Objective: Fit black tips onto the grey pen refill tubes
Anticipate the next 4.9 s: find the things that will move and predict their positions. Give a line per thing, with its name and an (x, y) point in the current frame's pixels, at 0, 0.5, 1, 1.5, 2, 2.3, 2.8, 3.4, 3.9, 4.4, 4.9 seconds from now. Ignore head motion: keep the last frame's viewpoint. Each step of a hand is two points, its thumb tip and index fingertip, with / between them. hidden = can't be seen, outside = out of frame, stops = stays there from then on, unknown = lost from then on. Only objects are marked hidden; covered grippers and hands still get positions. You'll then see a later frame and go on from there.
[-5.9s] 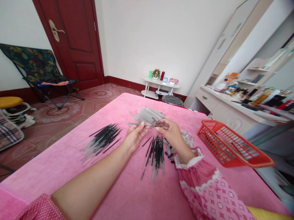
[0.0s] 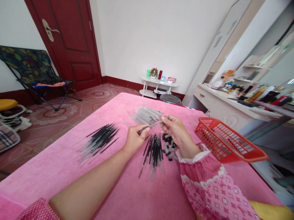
grey translucent pen tube: (151, 126) (164, 116) (231, 130) hidden hidden hidden hidden hidden hidden hidden hidden
grey translucent pen tube: (128, 124) (128, 124) (128, 124) (128, 124) (129, 121) (129, 122) (135, 120) (140, 122) (141, 123) (132, 119) (136, 122)
black ink refill: (144, 141) (144, 141) (144, 141) (144, 141) (144, 141) (144, 141) (141, 142) (158, 116) (154, 119) hidden hidden
left hand: (149, 129)/(152, 128) (145, 123)/(151, 126) (146, 125)/(152, 129) (143, 122)/(150, 127) (131, 122)/(135, 119) (134, 128)/(136, 127) (140, 123)/(142, 119) (142, 123)/(144, 121) (146, 125)/(147, 122) (137, 119)/(136, 116) (142, 123)/(142, 119)
right hand: (161, 119)/(163, 121) (178, 113)/(179, 114) (240, 131)/(243, 133) (168, 123)/(167, 124) (149, 134)/(143, 131) (152, 135)/(147, 134) (143, 142)/(140, 145) (165, 114)/(165, 112) (160, 117)/(159, 115) (163, 127)/(161, 127) (168, 138)/(165, 138)

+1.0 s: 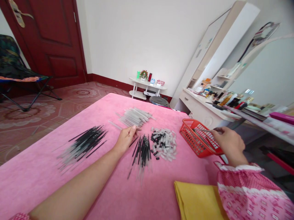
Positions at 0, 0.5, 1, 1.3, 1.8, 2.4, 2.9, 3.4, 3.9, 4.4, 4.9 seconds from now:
grey translucent pen tube: (116, 126) (116, 126) (119, 123) (118, 125) (124, 122) (130, 124) (131, 125) (122, 121) (126, 124) (138, 127) (139, 128)
black ink refill: (133, 142) (133, 142) (133, 142) (133, 142) (130, 144) (147, 118) (143, 121) hidden hidden hidden hidden
left hand: (136, 127)/(142, 130) (133, 125)/(139, 129) (121, 124)/(125, 121) (123, 130)/(125, 129) (129, 125)/(132, 121) (131, 125)/(134, 123) (135, 127)/(137, 124) (127, 121)/(126, 118) (132, 125)/(132, 121) (136, 130)/(139, 126) (137, 131)/(141, 127)
right hand: (212, 131)/(215, 132) (156, 125)/(155, 126) (138, 136)/(132, 133) (141, 136)/(136, 135) (132, 144)/(130, 147) (154, 117)/(153, 115) (149, 119)/(148, 118) (152, 129)/(150, 129) (156, 139)/(153, 139) (150, 126)/(150, 124) (149, 126)/(146, 123)

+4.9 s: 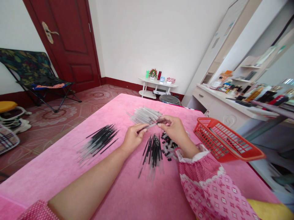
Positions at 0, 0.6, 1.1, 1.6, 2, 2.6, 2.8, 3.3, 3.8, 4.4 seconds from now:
grey translucent pen tube: (149, 126) (149, 127) (148, 127) (148, 127) (148, 127) (148, 128) (150, 130) (133, 120) (131, 122) (136, 123)
small black pen tip: (158, 123) (156, 124) hidden hidden hidden hidden (159, 128) (129, 114) (123, 117) (123, 122)
left hand: (146, 129)/(150, 126) (146, 130)/(151, 126) (146, 129)/(151, 126) (147, 129)/(151, 126) (147, 130)/(151, 127) (148, 130)/(152, 127) (147, 131)/(154, 128) (138, 122)/(136, 120) (135, 120)/(134, 121) (137, 121)/(138, 121)
right hand: (159, 125)/(156, 121) (157, 123)/(158, 129) (156, 123)/(157, 128) (157, 123)/(159, 128) (157, 122)/(160, 129) (156, 124)/(160, 130) (158, 122)/(162, 132) (169, 143)/(165, 142) (169, 144)/(166, 144) (155, 125)/(156, 123)

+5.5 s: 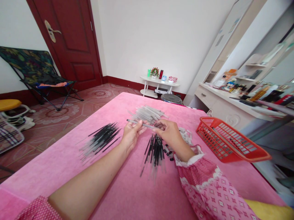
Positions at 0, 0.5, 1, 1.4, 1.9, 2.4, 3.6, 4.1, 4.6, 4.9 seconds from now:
grey translucent pen tube: (141, 124) (140, 124) (143, 124) (153, 124) (226, 123) hidden hidden hidden hidden hidden
grey translucent pen tube: hidden hidden hidden hidden hidden (131, 118) (140, 121) stops
left hand: (143, 121)/(141, 121) (143, 122)/(139, 122) (147, 124)/(145, 123) (148, 123)/(151, 123) (146, 121)/(151, 125) (131, 117)/(136, 120) (144, 121)/(146, 123) (142, 120)/(143, 121) stops
right hand: (154, 130)/(154, 127) (153, 128)/(154, 128) (152, 130)/(154, 132) (158, 127)/(158, 128) (226, 128)/(232, 131) (158, 127)/(154, 124) (146, 123)/(143, 122) (170, 132)/(167, 131) (168, 136)/(164, 135) (168, 138)/(163, 138)

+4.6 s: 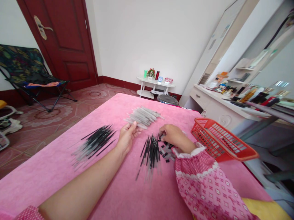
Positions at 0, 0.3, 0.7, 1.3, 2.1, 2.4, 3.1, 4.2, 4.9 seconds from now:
black ink refill: (141, 165) (141, 165) (141, 165) (141, 165) (141, 162) (140, 159) (150, 119) hidden hidden
small black pen tip: hidden hidden hidden hidden hidden hidden hidden (160, 137) (153, 128)
left hand: (137, 123)/(138, 123) (137, 123)/(138, 124) (137, 123)/(138, 123) (136, 122)/(137, 123) (134, 121)/(134, 123) (134, 122)/(134, 123) (131, 122)/(132, 121) (137, 124)/(136, 123) (142, 126)/(141, 125)
right hand: (164, 138)/(160, 137) (164, 140)/(159, 139) (166, 138)/(162, 136) (148, 145)/(145, 146) (144, 154)/(140, 157) (143, 154)/(143, 156) (157, 118)/(156, 117) (164, 138)/(159, 139) (154, 129)/(151, 128)

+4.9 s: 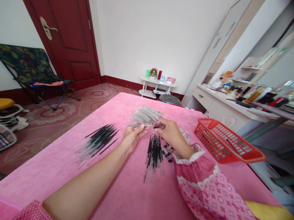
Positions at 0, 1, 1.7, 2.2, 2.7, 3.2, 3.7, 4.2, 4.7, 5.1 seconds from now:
grey translucent pen tube: (138, 125) (139, 125) (139, 125) (138, 126) (138, 126) (140, 124) (146, 125) (153, 128) (153, 129) (152, 131)
left hand: (144, 125)/(144, 124) (146, 127)/(144, 125) (146, 127)/(144, 125) (146, 127)/(144, 125) (146, 127)/(145, 126) (142, 123)/(146, 121) (148, 127)/(150, 124) (152, 131)/(153, 129) (151, 130)/(151, 137) (150, 134)/(152, 132)
right hand: (157, 129)/(154, 128) (155, 126)/(154, 130) (154, 124)/(155, 132) (152, 126)/(154, 131) (152, 126)/(154, 131) (166, 150)/(166, 146) (166, 125)/(164, 125) (167, 121)/(165, 119) (164, 125)/(162, 126) (162, 127)/(163, 130)

